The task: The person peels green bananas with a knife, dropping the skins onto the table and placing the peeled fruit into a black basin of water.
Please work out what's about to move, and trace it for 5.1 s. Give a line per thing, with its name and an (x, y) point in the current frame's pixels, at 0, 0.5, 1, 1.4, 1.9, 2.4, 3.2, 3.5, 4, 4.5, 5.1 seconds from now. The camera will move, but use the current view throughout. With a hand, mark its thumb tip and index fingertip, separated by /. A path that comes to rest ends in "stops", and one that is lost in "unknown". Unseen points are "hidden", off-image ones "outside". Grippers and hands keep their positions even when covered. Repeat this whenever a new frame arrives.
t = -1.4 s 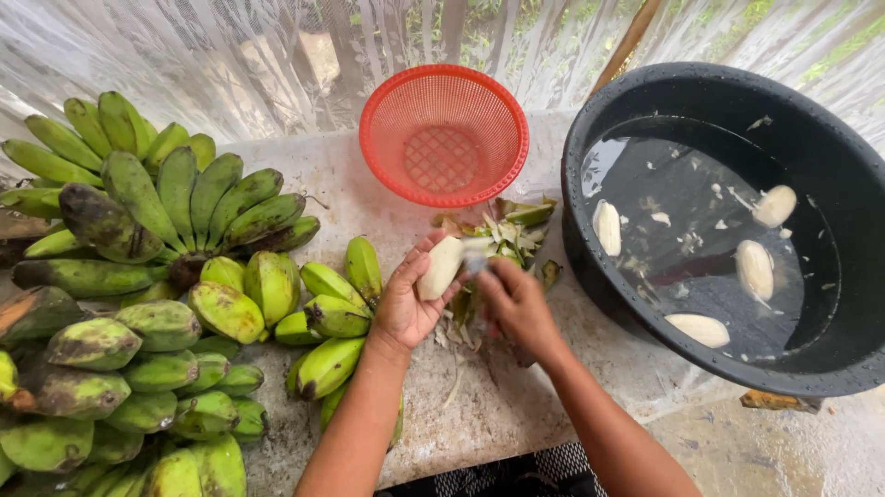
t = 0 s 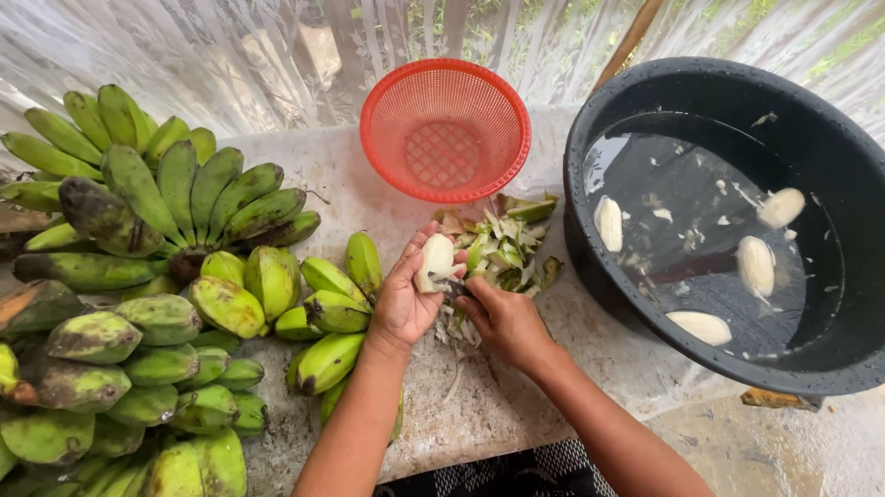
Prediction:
kitchen knife: (466, 290) (460, 293) (473, 263) (459, 277) (460, 292) (487, 256) (484, 261) (442, 322) (493, 251) (461, 298) (470, 284)
left hand: (419, 249)/(433, 226) (422, 252)/(436, 227) (414, 244)/(438, 226) (420, 246)/(438, 224) (418, 244)/(442, 224) (433, 255)/(444, 226) (428, 251)/(448, 230) (433, 251)/(452, 227) (424, 250)/(449, 230) stops
right hand: (460, 299)/(470, 292) (459, 311)/(464, 303) (465, 269)/(471, 277) (453, 292)/(455, 284) (457, 304)/(466, 300) (478, 258)/(490, 271) (481, 265)/(483, 278) (447, 326)/(451, 325) (487, 259)/(496, 269) (458, 306)/(461, 302) (463, 299)/(466, 299)

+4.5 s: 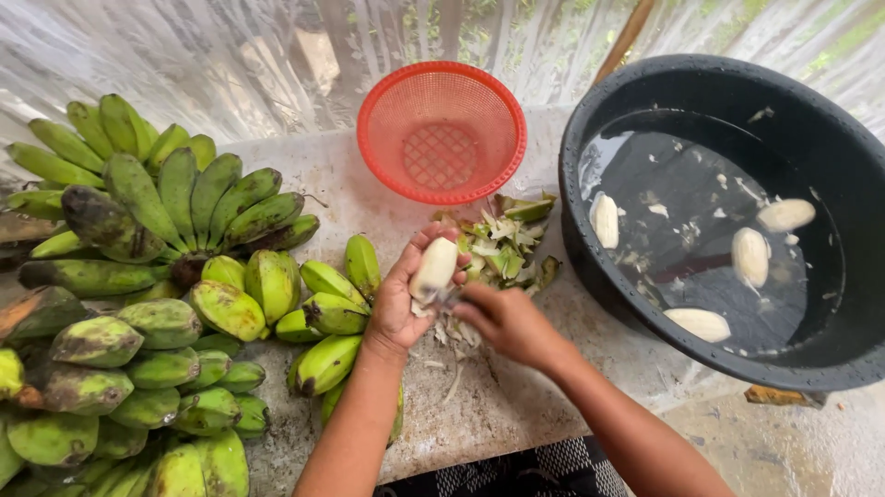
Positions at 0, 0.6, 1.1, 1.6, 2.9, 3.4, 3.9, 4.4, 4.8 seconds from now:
peeled banana: (434, 269) (433, 276) (434, 269) (432, 275) (434, 257) (453, 259) (445, 268) (462, 277) (662, 220)
kitchen knife: (458, 300) (466, 286) (447, 302) (441, 321) (507, 263) (469, 283) (510, 249) (505, 285) (721, 245)
left hand: (413, 248)/(438, 229) (412, 249)/(439, 234) (394, 242)/(415, 217) (386, 241)/(415, 220) (428, 256)/(421, 225) (468, 288)/(455, 249) (462, 280)/(421, 221) (468, 284)/(430, 231) (456, 272)/(463, 254)
right hand: (455, 307)/(458, 303) (459, 300)/(462, 300) (451, 312)/(460, 306) (449, 331)/(462, 323) (502, 277)/(487, 255) (465, 305)/(470, 239) (501, 262)/(499, 228) (479, 277)/(476, 265) (668, 222)/(695, 209)

